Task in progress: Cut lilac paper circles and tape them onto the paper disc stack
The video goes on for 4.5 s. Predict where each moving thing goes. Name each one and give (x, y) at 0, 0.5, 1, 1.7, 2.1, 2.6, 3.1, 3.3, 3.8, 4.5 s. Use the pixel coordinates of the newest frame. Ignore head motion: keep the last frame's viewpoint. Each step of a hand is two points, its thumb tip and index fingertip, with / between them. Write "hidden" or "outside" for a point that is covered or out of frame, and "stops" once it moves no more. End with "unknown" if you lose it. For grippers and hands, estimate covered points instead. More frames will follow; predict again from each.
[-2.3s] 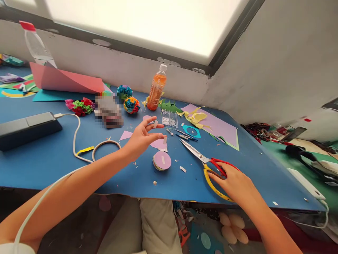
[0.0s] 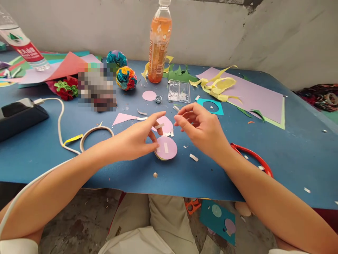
small white tape strip: (176, 122) (165, 138) (163, 146) stops
small white tape strip: (160, 126) (163, 125) (164, 127) (164, 127) (163, 126) (156, 117) (167, 129) (169, 128) (173, 147) (171, 148)
left hand: (158, 145)/(168, 114) (162, 145)/(174, 117) (163, 146)/(175, 119) (165, 150)/(172, 117) (164, 149)/(172, 110) (162, 130)/(160, 111) (169, 131)/(168, 109) (164, 126)/(164, 101) (162, 148)/(175, 125) (162, 148)/(174, 126)
right hand: (174, 115)/(179, 116) (166, 136)/(168, 131) (164, 142)/(166, 141) (164, 142)/(167, 141) (163, 142)/(166, 141) (164, 134)/(165, 133) (171, 128)/(170, 133) (172, 130)/(172, 134) (174, 149)/(178, 151) (171, 148)/(178, 151)

